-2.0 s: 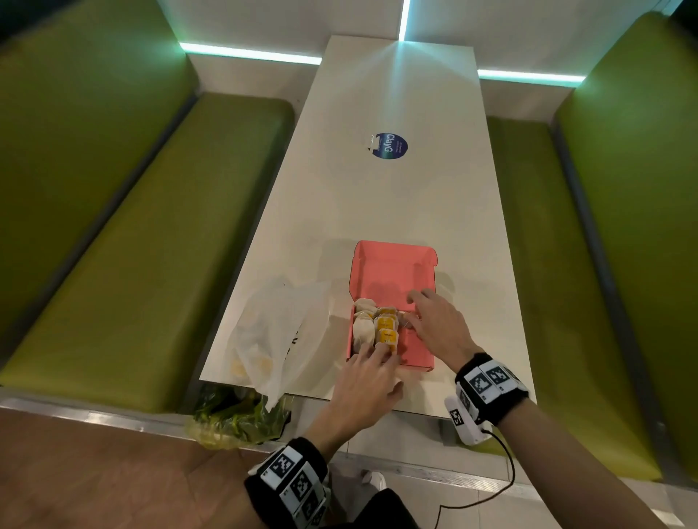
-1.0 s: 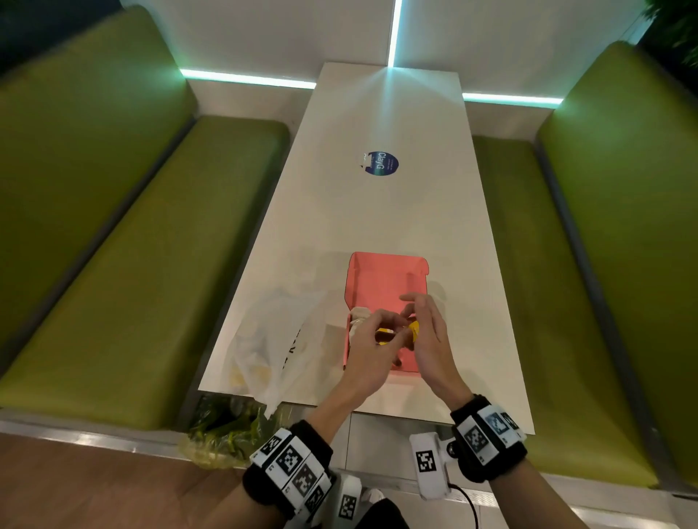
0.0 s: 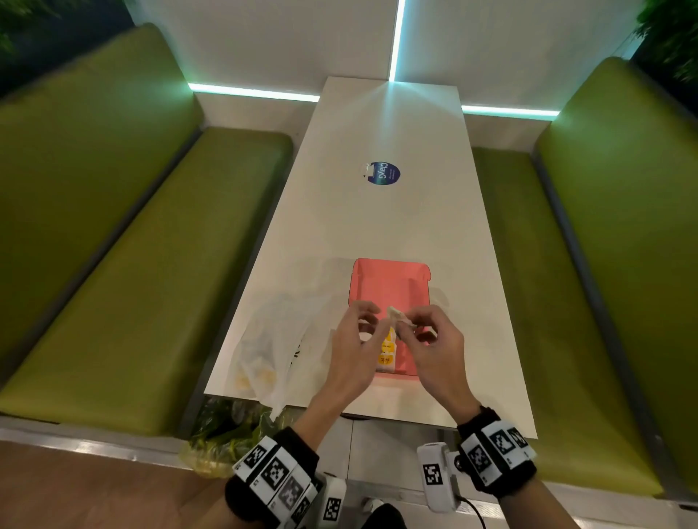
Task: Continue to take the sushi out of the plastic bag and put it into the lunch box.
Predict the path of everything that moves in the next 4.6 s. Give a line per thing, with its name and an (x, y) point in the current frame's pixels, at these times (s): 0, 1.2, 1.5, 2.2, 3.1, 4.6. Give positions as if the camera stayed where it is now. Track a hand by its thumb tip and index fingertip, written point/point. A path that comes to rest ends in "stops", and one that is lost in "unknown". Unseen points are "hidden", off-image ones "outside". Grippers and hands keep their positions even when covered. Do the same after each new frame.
white sushi piece with yellow top: (395, 316) (385, 331) (380, 328) (379, 337) (383, 337) (382, 327)
left hand: (387, 315)/(380, 311) (377, 329)/(381, 332) (374, 329)/(370, 327) (374, 336)/(383, 338) (373, 336)/(377, 339) (374, 330)/(375, 328)
right hand: (397, 321)/(403, 321) (390, 337)/(388, 349) (392, 341)/(390, 350) (408, 358)/(405, 357) (396, 368)/(393, 367) (409, 321)/(398, 301)

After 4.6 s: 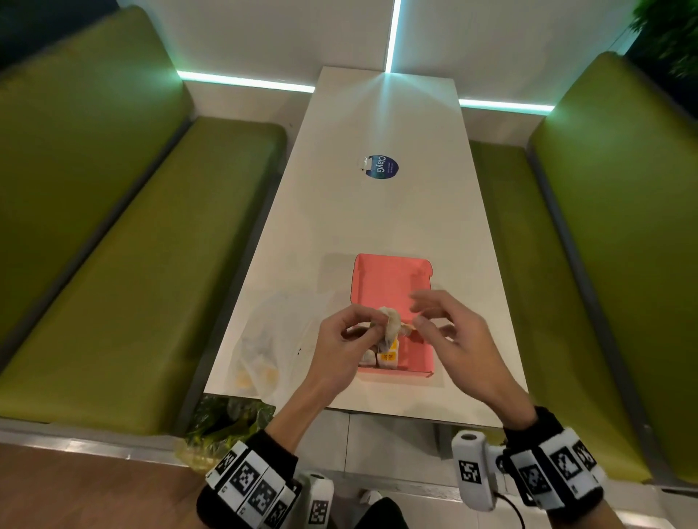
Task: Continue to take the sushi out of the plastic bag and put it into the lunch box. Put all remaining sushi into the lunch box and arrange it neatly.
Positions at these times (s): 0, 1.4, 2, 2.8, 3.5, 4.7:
white sushi piece with yellow top: (392, 325) (409, 330) stops
left hand: (381, 327)/(383, 326) (396, 363)/(395, 352) (390, 380)/(394, 365) (394, 384)/(396, 367) (277, 343)/(275, 337) (267, 341)/(264, 338)
right hand: (418, 319)/(407, 299) (416, 344)/(421, 345) (409, 329)/(405, 322) (412, 338)/(401, 331) (297, 360)/(290, 358) (280, 348)/(290, 360)

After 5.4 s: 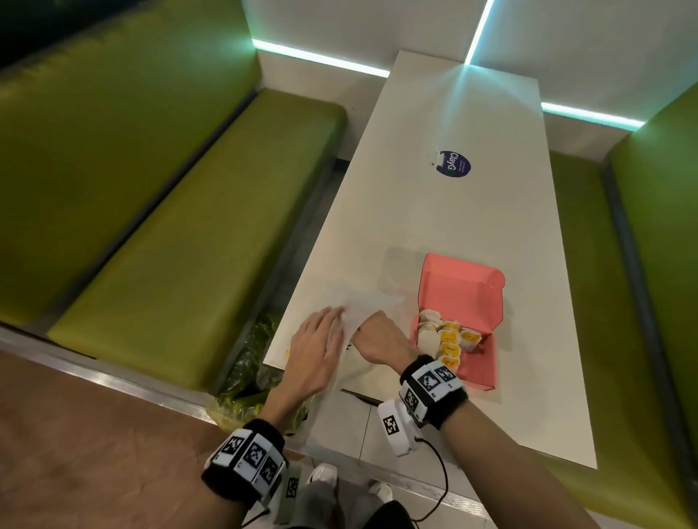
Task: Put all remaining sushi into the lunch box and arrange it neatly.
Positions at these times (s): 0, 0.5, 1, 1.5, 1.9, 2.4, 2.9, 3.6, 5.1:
white sushi piece with yellow top: hidden hidden (451, 318) (467, 321) (476, 321) (489, 318) (488, 318) (491, 315) (494, 320)
handful of white and yellow sushi pieces: hidden (391, 329) (470, 328) (493, 337) (502, 346) (514, 338) (524, 330) (523, 331) (520, 344)
left hand: (338, 324)/(343, 306) (336, 325)/(333, 301) (447, 321)/(449, 312) (460, 320)/(473, 314) (475, 317)/(479, 287) (474, 330)/(470, 321) (468, 326)/(473, 323) (469, 325)/(464, 323) (483, 307)/(493, 312)
right hand: (352, 335)/(354, 339) (389, 323)/(383, 321) (468, 307)/(457, 314) (494, 317)/(490, 321) (482, 329)/(472, 328) (483, 329)/(484, 328) (494, 315)/(490, 318) (493, 318)/(491, 325) (489, 333)/(486, 327)

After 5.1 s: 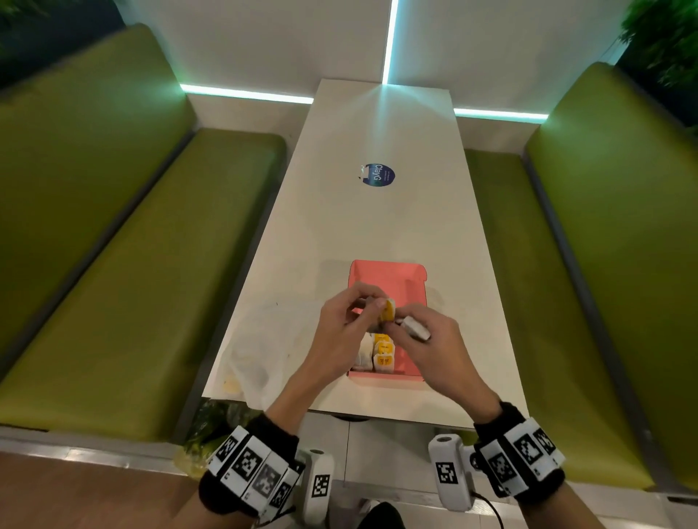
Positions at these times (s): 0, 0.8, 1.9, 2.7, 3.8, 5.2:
white sushi piece with yellow top: (387, 311) (386, 355) (383, 358) hidden (385, 357) (385, 357)
white sushi piece with yellow top: hidden hidden hidden (389, 336) (392, 319) (367, 312)
handful of white and yellow sushi pieces: (414, 328) (403, 355) hidden (414, 349) (412, 336) (395, 327)
left hand: (379, 301)/(385, 304) (380, 374)/(380, 355) (377, 386)/(377, 369) (410, 336)/(416, 326) (389, 318)/(382, 313) (353, 321)/(358, 308)
right hand: (388, 323)/(383, 319) (384, 361)/(386, 358) (384, 354)/(385, 350) (422, 309)/(396, 324) (409, 317)/(399, 320) (376, 318)/(373, 307)

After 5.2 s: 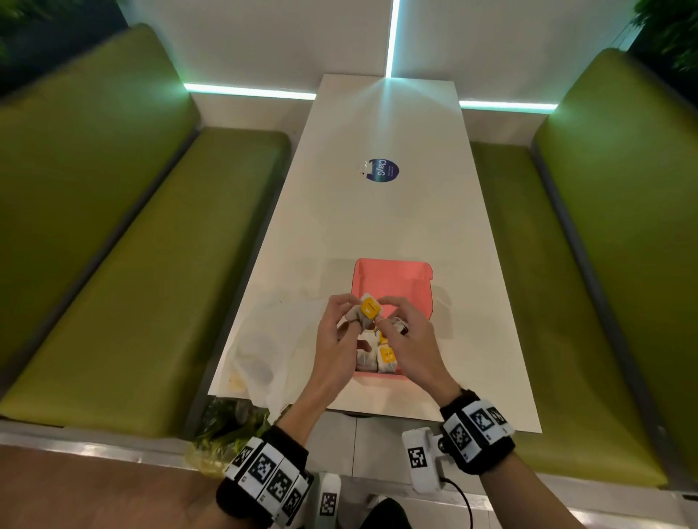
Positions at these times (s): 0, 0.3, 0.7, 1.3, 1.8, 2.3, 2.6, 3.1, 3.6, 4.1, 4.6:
white sushi piece with yellow top: (370, 310) (371, 316) (373, 324) (376, 303) (384, 302) (377, 299) (392, 325) (403, 332) (409, 348) (406, 334) (407, 334)
handful of white and yellow sushi pieces: (398, 325) (400, 326) (415, 326) (407, 345) (415, 345) (420, 359) (424, 322) (432, 327) hidden hidden hidden
left hand: (356, 319)/(361, 306) (369, 321)/(370, 322) (365, 328)/(371, 332) (368, 307)/(370, 306) (379, 311)/(379, 307) (377, 311)/(373, 306) (397, 331)/(383, 328) (411, 351)/(408, 336) (414, 385)/(414, 361) (424, 390)/(414, 355) (427, 391)/(414, 357)
right hand: (380, 316)/(376, 305) (378, 320)/(372, 319) (389, 323)/(385, 326) (386, 337)/(378, 335) (397, 336)/(383, 327) (393, 353)/(382, 325) (397, 321)/(400, 327) (408, 326)/(411, 331) (413, 341)/(418, 344) (416, 326)/(416, 329) (409, 327)/(417, 324)

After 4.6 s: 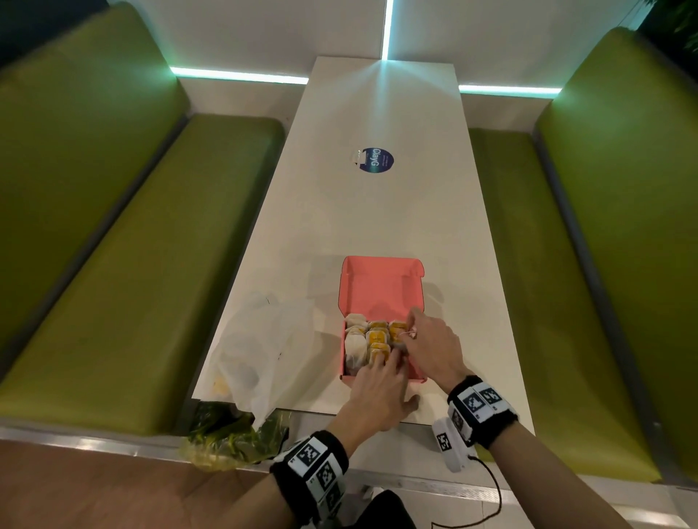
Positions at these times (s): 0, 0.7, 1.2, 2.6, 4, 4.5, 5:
white sushi piece with yellow top: hidden hidden (384, 326) (350, 314) (368, 347) (385, 346) (398, 345)
handful of white and yellow sushi pieces: hidden (415, 339) (413, 343) (396, 340) (396, 342) (415, 344) (430, 347)
left hand: (418, 395)/(405, 358) (408, 333)/(409, 328) (377, 324)/(376, 322) (339, 324)/(345, 316) (374, 352)/(373, 341) (383, 343)/(382, 348) (405, 383)/(405, 363)
right hand: (400, 329)/(408, 325) (419, 313)/(397, 321) (405, 320)/(398, 329) (369, 337)/(366, 343) (369, 344)/(372, 348) (387, 350)/(373, 347) (418, 344)/(416, 343)

